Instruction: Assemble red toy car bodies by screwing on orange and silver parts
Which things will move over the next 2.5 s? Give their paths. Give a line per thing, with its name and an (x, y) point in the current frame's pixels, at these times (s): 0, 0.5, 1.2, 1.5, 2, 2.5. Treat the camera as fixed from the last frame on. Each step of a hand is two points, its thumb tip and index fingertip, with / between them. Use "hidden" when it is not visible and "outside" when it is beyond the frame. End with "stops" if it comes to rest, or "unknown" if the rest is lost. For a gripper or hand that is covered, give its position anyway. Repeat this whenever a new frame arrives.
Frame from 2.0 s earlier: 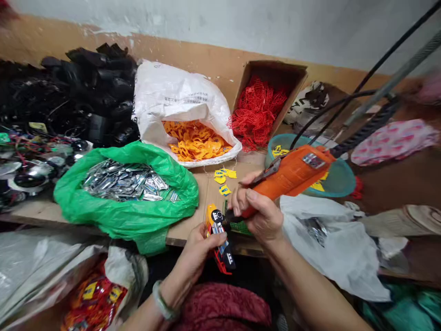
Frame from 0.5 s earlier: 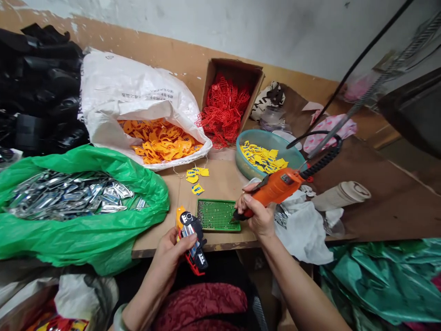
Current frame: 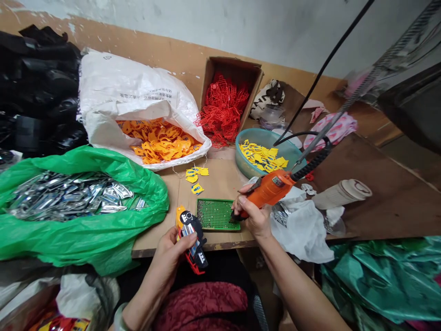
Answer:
orange electric screwdriver: (265, 192) (276, 183) (252, 191) (250, 195) (264, 173) (245, 114)
assembled red, black and orange toy car body: (192, 240) (189, 240) (189, 241) (188, 240) (182, 241) (167, 232)
left hand: (197, 232)/(194, 231) (196, 233)/(194, 231) (194, 234)/(193, 229) (197, 234)/(193, 230) (194, 234)/(182, 221) (178, 224)/(169, 218)
right hand: (240, 196)/(242, 191) (240, 198)/(238, 188) (210, 213)/(209, 201) (205, 221)/(208, 213) (226, 185)/(225, 177) (172, 256)/(171, 223)

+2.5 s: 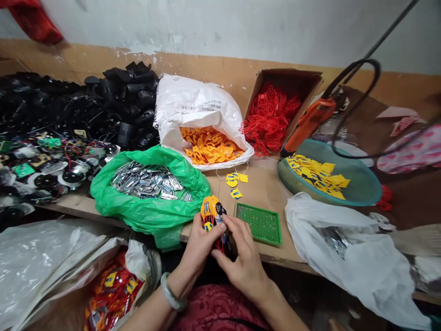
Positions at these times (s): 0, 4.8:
left hand: (226, 220)/(215, 213) (210, 204)/(214, 201)
right hand: (217, 247)/(221, 218) (268, 145)/(272, 135)

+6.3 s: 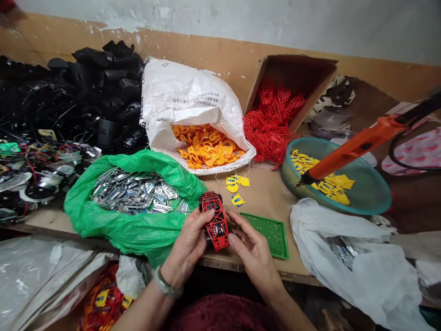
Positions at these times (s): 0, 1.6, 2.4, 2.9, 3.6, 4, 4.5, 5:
black toy car shell: (212, 221) (216, 229) (221, 247) (234, 279) (244, 266) (241, 265) (232, 267) (233, 261)
red plastic roll cage: (215, 222) (216, 229) (222, 255) (221, 287) (226, 257) (225, 255) (218, 256) (215, 256)
orange plastic car hood: hidden (207, 148) (225, 222) (236, 245) (243, 229) (244, 229) (242, 235) (239, 230)
left hand: (217, 211)/(216, 205) (219, 233)/(220, 217) (227, 223)/(228, 226) unknown
right hand: (227, 233)/(225, 210) (207, 149)/(207, 152) (233, 211)/(225, 211) (236, 242)/(231, 238) (252, 227)/(241, 235) (253, 229)/(239, 234) (239, 241)/(235, 237) (235, 235)/(233, 228)

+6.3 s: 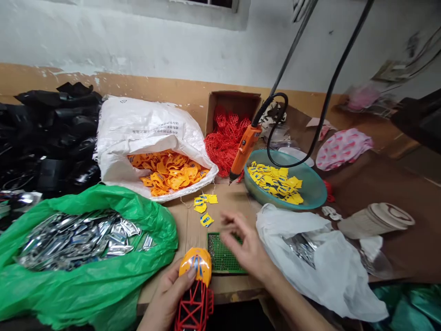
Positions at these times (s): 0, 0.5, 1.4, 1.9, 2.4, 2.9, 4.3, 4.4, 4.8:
orange electric screwdriver: (244, 151) (263, 176) (279, 221) (276, 223) hidden hidden (287, 230) stops
black toy car shell: (194, 294) (191, 318) (215, 326) (221, 329) outside stops
red plastic roll cage: (194, 306) (191, 329) outside outside outside outside outside stops
orange plastic car hood: (196, 265) (194, 270) (218, 280) stops
left hand: (199, 266)/(203, 260) (198, 269)/(200, 266) (219, 279)/(222, 276) (220, 281)/(221, 278) (223, 286)/(221, 280) stops
right hand: (223, 233)/(220, 216) (245, 183)/(249, 175) (255, 220)/(258, 214) (251, 222)/(254, 216) (258, 227)/(258, 219) (243, 237)/(243, 227) (259, 224)/(261, 218) stops

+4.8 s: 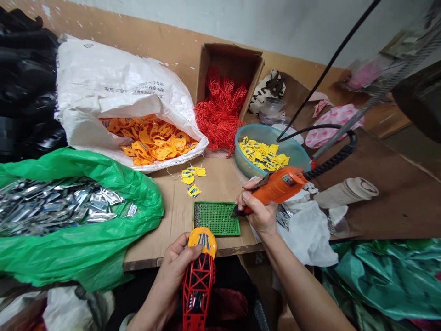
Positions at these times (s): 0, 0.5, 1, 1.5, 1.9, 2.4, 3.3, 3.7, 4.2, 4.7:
orange electric screwdriver: (272, 188) (273, 189) (273, 189) (274, 187) (314, 192) (291, 204) (284, 204) (289, 205) (297, 198) (262, 185)
black toy car shell: (198, 281) (199, 282) (199, 282) (199, 280) (200, 279) (199, 283) (198, 282) (196, 282) (182, 268) (168, 257)
red plastic roll cage: (198, 290) (198, 290) (198, 290) (198, 289) (200, 289) (198, 293) (198, 292) (196, 292) (182, 279) (167, 265)
orange plastic car hood: (203, 242) (203, 241) (203, 241) (203, 240) (204, 240) (203, 241) (202, 241) (199, 242) (185, 236) (170, 226)
left hand: (204, 243)/(202, 239) (205, 242)/(203, 239) (205, 242)/(202, 241) (205, 243)/(203, 240) (206, 242)/(205, 235) (207, 245)/(205, 238) (208, 247)/(203, 238) (206, 245)/(201, 239) (192, 242)/(187, 232) (173, 225)/(168, 211)
right hand: (243, 193)/(247, 187) (244, 192)/(247, 188) (243, 192)/(247, 187) (244, 191)/(247, 185) (263, 205)/(265, 195) (241, 227)/(241, 213) (229, 226)/(231, 212) (235, 226)/(234, 211) (237, 217)/(240, 204) (212, 203)/(215, 191)

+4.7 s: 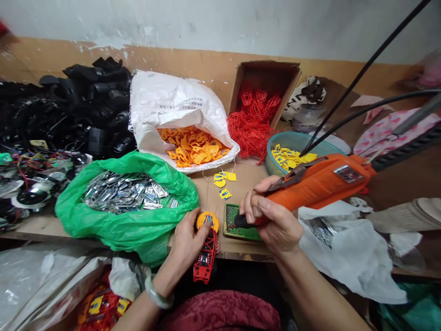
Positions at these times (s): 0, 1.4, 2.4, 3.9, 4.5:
orange electric screwdriver: (310, 187) (291, 186) (307, 193) (295, 195) (303, 193)
black toy car shell: (205, 248) (207, 251) (206, 250) (211, 262) (216, 264)
red plastic roll cage: (205, 256) (206, 261) (204, 259) (210, 271) (215, 273)
orange plastic car hood: (207, 222) (214, 223) (213, 225) (213, 230) (218, 229)
left hand: (210, 221)/(205, 208) (219, 234)/(223, 238) (213, 235)/(209, 221) (220, 233)/(216, 227) (227, 235)/(221, 228)
right hand: (260, 200)/(261, 190) (245, 204)/(243, 194) (259, 206)/(259, 195) (248, 209)/(250, 201) (259, 208)/(258, 200)

